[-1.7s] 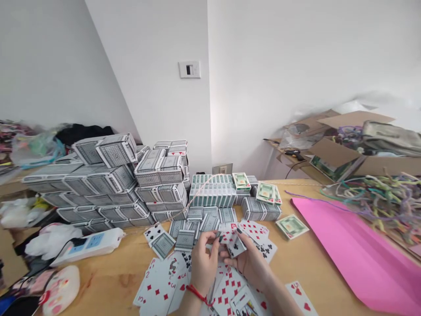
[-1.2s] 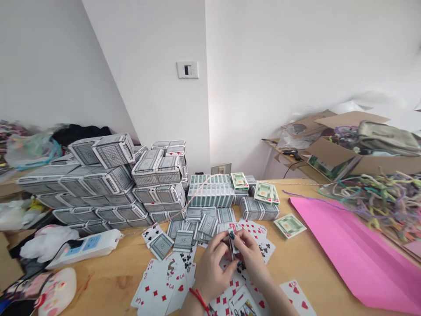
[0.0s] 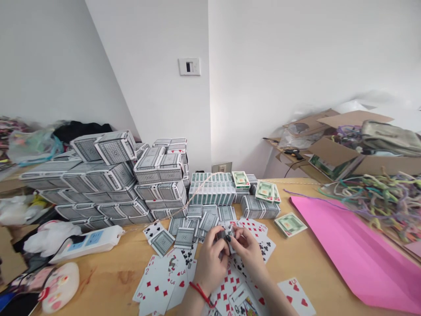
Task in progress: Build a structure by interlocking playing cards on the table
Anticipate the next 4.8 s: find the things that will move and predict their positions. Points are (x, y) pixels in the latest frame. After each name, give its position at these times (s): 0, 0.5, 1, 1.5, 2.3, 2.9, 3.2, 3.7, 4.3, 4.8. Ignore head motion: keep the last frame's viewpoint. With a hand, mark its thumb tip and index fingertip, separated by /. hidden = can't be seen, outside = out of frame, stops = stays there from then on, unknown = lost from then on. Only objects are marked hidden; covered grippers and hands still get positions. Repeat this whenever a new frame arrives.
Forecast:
left hand: (220, 252)/(227, 256) (222, 252)/(228, 256) (224, 256)/(229, 257) (226, 255)/(228, 254) (225, 253)/(226, 255) (229, 254)/(228, 256) (227, 252)/(227, 255) stops

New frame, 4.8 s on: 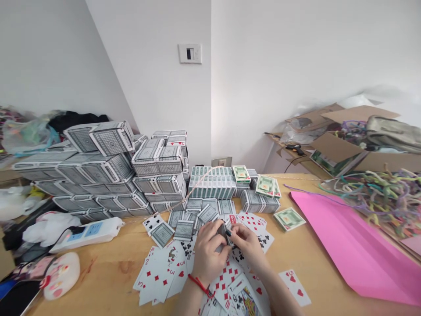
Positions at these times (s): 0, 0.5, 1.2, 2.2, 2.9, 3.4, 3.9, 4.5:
folded interlocked playing cards: (226, 233) (227, 232) (232, 234) (234, 239) (232, 232) (233, 231) (231, 233) (234, 239)
left hand: (225, 245)/(226, 249) (225, 245)/(226, 250) (227, 246)/(228, 252) (231, 248)/(234, 255) (228, 245)/(229, 252) (227, 246)/(226, 252) (223, 246)/(225, 252) (230, 252)/(230, 261)
right hand: (230, 232)/(235, 240) (230, 232)/(235, 240) (231, 233)/(229, 228) (233, 232)/(232, 232) (232, 237)/(228, 233) (232, 238)/(227, 231) (230, 237)/(225, 233) (230, 238)/(229, 239)

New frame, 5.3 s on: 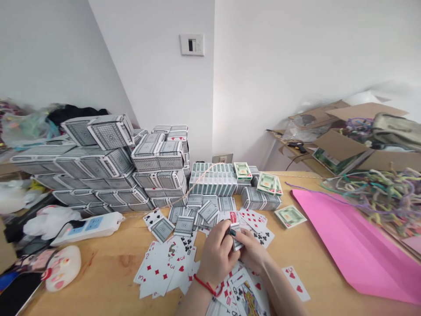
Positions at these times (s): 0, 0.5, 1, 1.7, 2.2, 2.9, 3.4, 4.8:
folded interlocked playing cards: (235, 237) (232, 233) (233, 232) (233, 231) (228, 231) (229, 228) (228, 226) (226, 227)
left hand: (231, 245)/(236, 240) (228, 243)/(232, 244) (234, 250)/(236, 248) (231, 243)/(239, 239) (221, 227)/(225, 237) (229, 244)/(224, 223) (228, 239)/(225, 215) (219, 235)/(224, 216)
right hand: (232, 233)/(230, 235) (231, 230)/(228, 226) (233, 229)/(234, 234) (234, 229)/(231, 230) (232, 231)/(233, 233) (233, 233)/(236, 214) (236, 233)/(233, 213) (234, 225)/(227, 232)

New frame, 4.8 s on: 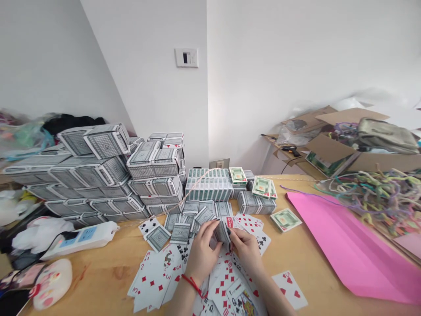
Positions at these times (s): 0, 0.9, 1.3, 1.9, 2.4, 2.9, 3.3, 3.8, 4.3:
folded interlocked playing cards: (222, 233) (216, 236) (216, 238) (224, 243) (225, 232) (203, 219) stops
red diamond playing cards: (249, 223) (249, 223) (249, 223) (249, 223) (249, 223) (245, 225) (238, 224) (223, 229) (228, 231)
left hand: (215, 242)/(220, 222) (220, 234)/(217, 228) (212, 231)/(212, 247) (222, 236)/(219, 256) (223, 236)/(217, 252) (200, 223)/(199, 219) (203, 225)/(194, 212) (215, 231)/(216, 235) (215, 229)/(213, 237)
right hand: (230, 231)/(223, 238) (224, 238)/(225, 237) (221, 242)/(223, 244) (229, 233)/(228, 244) (237, 226)/(231, 229) (241, 226)/(249, 221) (236, 229)/(244, 224) (229, 238)/(232, 223) (238, 225)/(241, 231)

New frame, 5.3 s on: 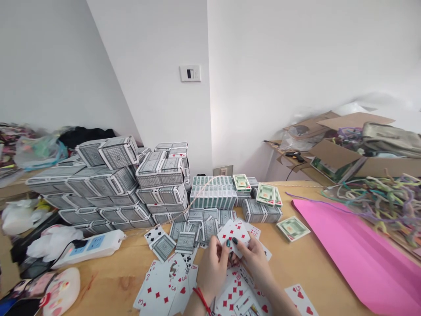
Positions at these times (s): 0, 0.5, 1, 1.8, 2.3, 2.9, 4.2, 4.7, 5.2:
red diamond playing cards: (234, 238) (232, 246) stops
left hand: (228, 246)/(225, 254) (221, 239)/(218, 228) (224, 243)/(223, 239) (222, 242)/(227, 236) (224, 240)/(230, 245) (226, 241)/(231, 244) (223, 241)/(226, 250) (226, 245)/(221, 259) (223, 245)/(220, 260)
right hand: (236, 238)/(237, 239) (234, 244)/(236, 243) (238, 237)/(245, 251) (236, 242)/(244, 255) (235, 244)/(244, 259) (235, 243)/(243, 259) (235, 240)/(244, 254) stops

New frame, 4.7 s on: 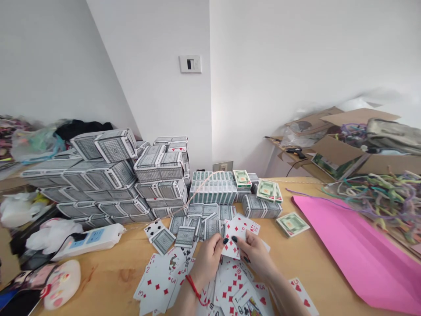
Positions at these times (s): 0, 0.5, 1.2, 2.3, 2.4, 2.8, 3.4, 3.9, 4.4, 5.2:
red diamond playing cards: (232, 239) (231, 239) (230, 242) (228, 247) (227, 247) (227, 245) (228, 241) (227, 238) (224, 238) (228, 239)
left hand: (225, 239)/(220, 253) (223, 239)/(219, 254) (223, 241)/(215, 254) (220, 240)/(217, 255) (219, 239)/(218, 254) (219, 237)/(215, 252) (218, 236)/(217, 249) (218, 239)/(221, 243) (215, 237)/(218, 236) (219, 236)/(216, 250)
right hand: (235, 236)/(245, 246) (234, 235)/(244, 246) (233, 238)/(243, 248) (229, 243)/(239, 253) (229, 243)/(239, 253) (229, 241)/(239, 251) (231, 237)/(238, 250) (233, 235)/(231, 237) (232, 237)/(233, 244) (234, 237)/(235, 243)

